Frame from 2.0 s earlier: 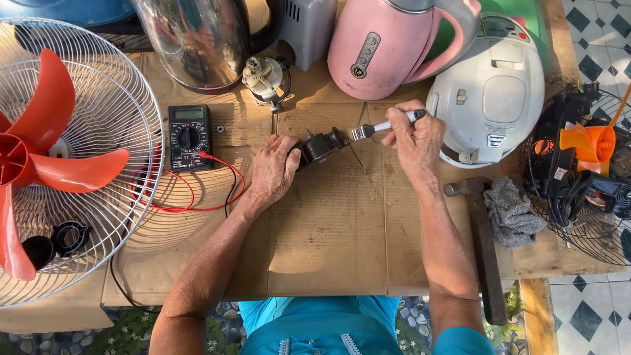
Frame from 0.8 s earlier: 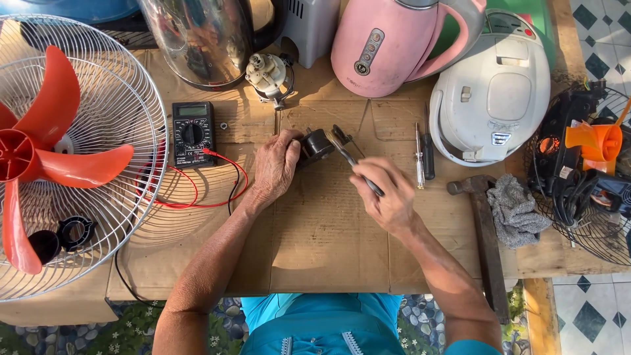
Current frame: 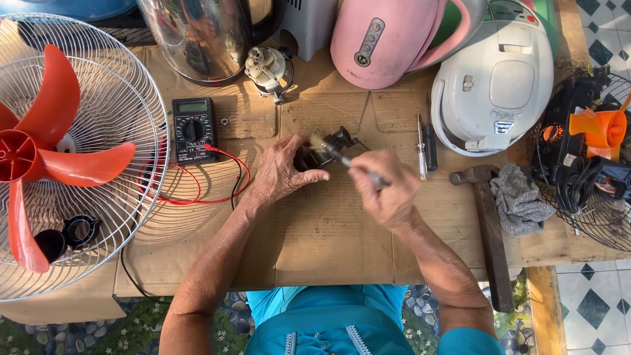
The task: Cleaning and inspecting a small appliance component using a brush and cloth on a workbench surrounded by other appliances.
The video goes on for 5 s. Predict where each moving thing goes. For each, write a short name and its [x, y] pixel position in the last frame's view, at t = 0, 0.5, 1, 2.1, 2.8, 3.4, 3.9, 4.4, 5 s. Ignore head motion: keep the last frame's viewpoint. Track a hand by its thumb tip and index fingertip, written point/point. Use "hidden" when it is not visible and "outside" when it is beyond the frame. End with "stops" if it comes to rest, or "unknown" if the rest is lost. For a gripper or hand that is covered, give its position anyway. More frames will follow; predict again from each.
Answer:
small black-handled paintbrush: [347, 162] [369, 164] [373, 168] [363, 167] [360, 162] [330, 182] [369, 168] [337, 202] [350, 188]
black plastic fan neck joint: [321, 151] [317, 153] [318, 153] [310, 141] [317, 144] stops
left hand: [327, 177]/[310, 140] [313, 185]/[310, 144] [311, 185]/[309, 146] [313, 163]/[302, 129] [298, 140]/[307, 127] [289, 137]/[300, 122] [288, 136]/[299, 122] [291, 137]/[299, 123] [292, 138]/[294, 128]
right hand: [355, 166]/[355, 165] [374, 173]/[371, 168] [376, 175]/[380, 176] [361, 183]/[368, 174] [356, 172]/[360, 166] [331, 198]/[333, 190] [368, 179]/[370, 173] [337, 214]/[336, 211] [347, 203]/[346, 197]

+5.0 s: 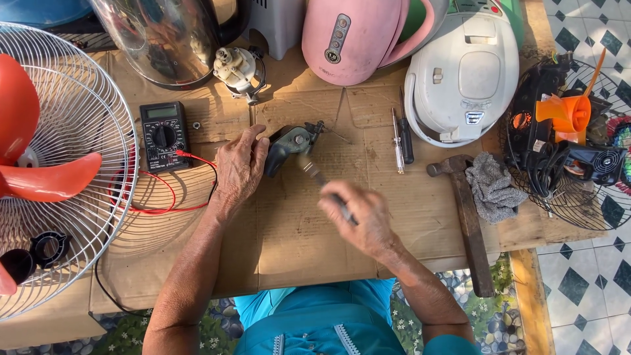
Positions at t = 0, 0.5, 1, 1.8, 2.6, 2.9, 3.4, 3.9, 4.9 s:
small black-handled paintbrush: [325, 185] [320, 199] [317, 175] [313, 171] [308, 214] [331, 164] [310, 189] [338, 154] [334, 155]
black plastic fan neck joint: [290, 143] [285, 145] [282, 145] [282, 145] [282, 145] [289, 143] [287, 135] [285, 132] [283, 129]
left hand: [265, 139]/[266, 128] [258, 139]/[254, 142] [247, 132]/[253, 134] [232, 130]/[247, 130] [273, 151]/[266, 131] [286, 159]/[283, 133] [275, 150]/[276, 120] [271, 147]/[271, 119] [269, 142]/[269, 117]
right hand: [323, 201]/[322, 195] [321, 215]/[318, 207] [318, 195]/[316, 182] [315, 189]/[309, 176] [311, 228]/[307, 221] [331, 182]/[331, 172] [308, 205]/[306, 200] [338, 161]/[339, 159] [331, 167]/[334, 165]

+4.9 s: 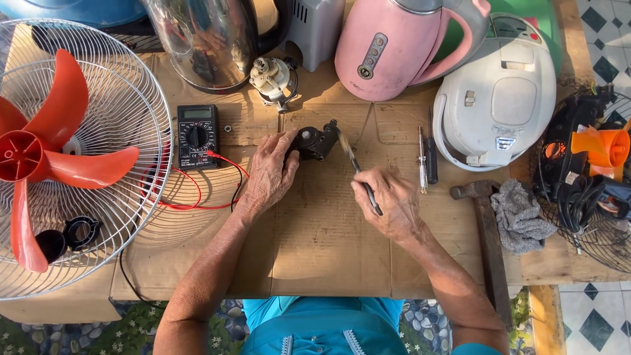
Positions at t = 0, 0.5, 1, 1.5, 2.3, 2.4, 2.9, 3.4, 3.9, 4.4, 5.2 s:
small black-handled paintbrush: [359, 173] [352, 165] [359, 157] [367, 144] [347, 206] [348, 186] [345, 204] [362, 173] [341, 171] [370, 173] [384, 168]
left hand: [295, 153]/[298, 129] [293, 152]/[300, 130] [286, 152]/[295, 122] [284, 149]/[287, 119] [285, 146]/[293, 129] [288, 147]/[295, 131] [309, 180]/[297, 137] [304, 170]/[298, 133] [308, 169]/[300, 134] [308, 168]/[301, 137] [305, 161]/[296, 136]
right hand: [355, 184]/[358, 182] [351, 176]/[351, 170] [359, 165]/[354, 160] [361, 151]/[358, 144] [345, 215]/[343, 210] [348, 204]/[347, 191] [344, 218]/[342, 210] [368, 183]/[365, 180] [339, 175]/[339, 173] [371, 180]/[370, 179] [386, 165]/[385, 167]

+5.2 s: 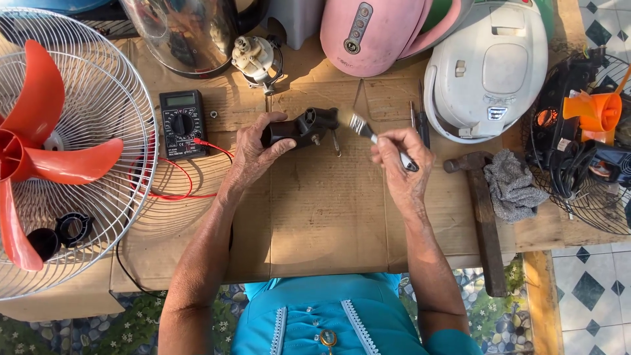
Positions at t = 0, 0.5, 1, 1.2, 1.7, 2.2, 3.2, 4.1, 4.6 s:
small black-handled paintbrush: [377, 141] [372, 130] [340, 172] [366, 157] [374, 147] [353, 143] [353, 145] [362, 157] [351, 149]
black plastic fan neck joint: [301, 128] [306, 130] [307, 129] [307, 129] [307, 132] [307, 134] [305, 126] [306, 129] [311, 137]
left hand: [296, 140]/[284, 115] [302, 145]/[294, 117] [297, 135]/[286, 118] [296, 137]/[285, 121] [297, 139]/[287, 120] [299, 141]/[289, 119] [294, 130]/[288, 120] [289, 123]/[289, 122] [299, 141]/[299, 132]
right hand: [379, 138]/[378, 140] [371, 131]/[371, 131] [335, 179]/[338, 176] [365, 168]/[365, 165] [378, 148]/[377, 149] [353, 151]/[355, 148] [355, 148]/[356, 147] [362, 160]/[360, 160] [355, 152]/[353, 153]

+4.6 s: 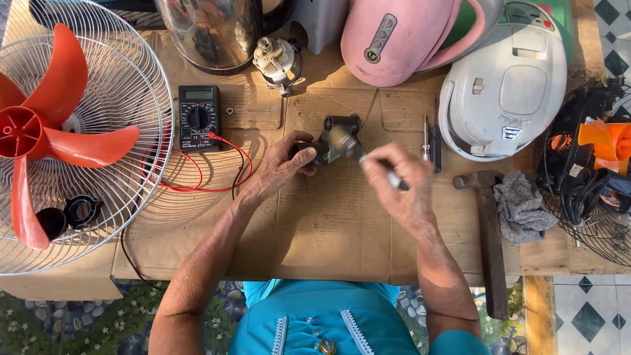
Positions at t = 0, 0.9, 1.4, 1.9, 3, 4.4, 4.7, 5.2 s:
small black-handled paintbrush: [366, 160] [330, 203] [337, 204] [384, 169] [369, 184] [336, 203] [352, 197] [373, 192]
left hand: [315, 148]/[314, 138] [293, 133]/[313, 138] [307, 148]/[314, 141] [307, 146]/[315, 144] [302, 144]/[316, 148] [299, 144]/[315, 149] stops
right hand: [369, 164]/[368, 164] [329, 207]/[329, 205] [338, 213]/[337, 211] [386, 172]/[386, 170] [373, 195]/[373, 191] [337, 219]/[333, 214] [352, 213]/[351, 209] [377, 206]/[377, 205]

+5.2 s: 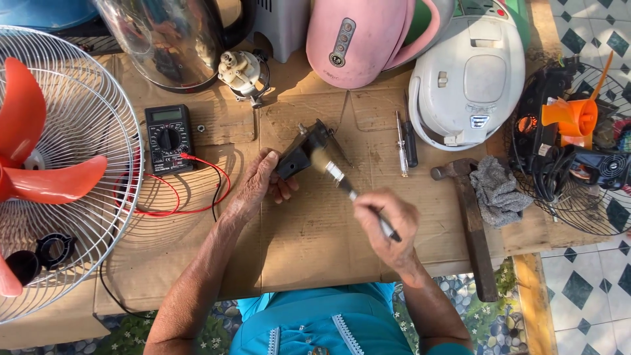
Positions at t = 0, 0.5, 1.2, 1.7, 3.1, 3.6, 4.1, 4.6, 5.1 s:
small black-handled paintbrush: [354, 195] [353, 171] [359, 153] [344, 144] [343, 166] [330, 174] [322, 177] [335, 161] [346, 168]
black plastic fan neck joint: [302, 151] [300, 151] [308, 152] [310, 153] [296, 147] [290, 143] [296, 150] stops
left hand: [273, 152]/[287, 158] [299, 172]/[280, 151] [296, 175]/[294, 142] [297, 178]/[297, 144] [297, 171]/[281, 140] [290, 164]/[274, 134] [296, 176]/[283, 139] [298, 178]/[286, 143] [295, 175]/[280, 142]
right hand: [360, 208]/[360, 207] [353, 175]/[352, 173] [359, 156]/[360, 155] [339, 147]/[340, 142] [342, 181]/[342, 174] [332, 190]/[335, 184] [326, 182]/[324, 181] [337, 160]/[335, 161] [350, 171]/[348, 172]

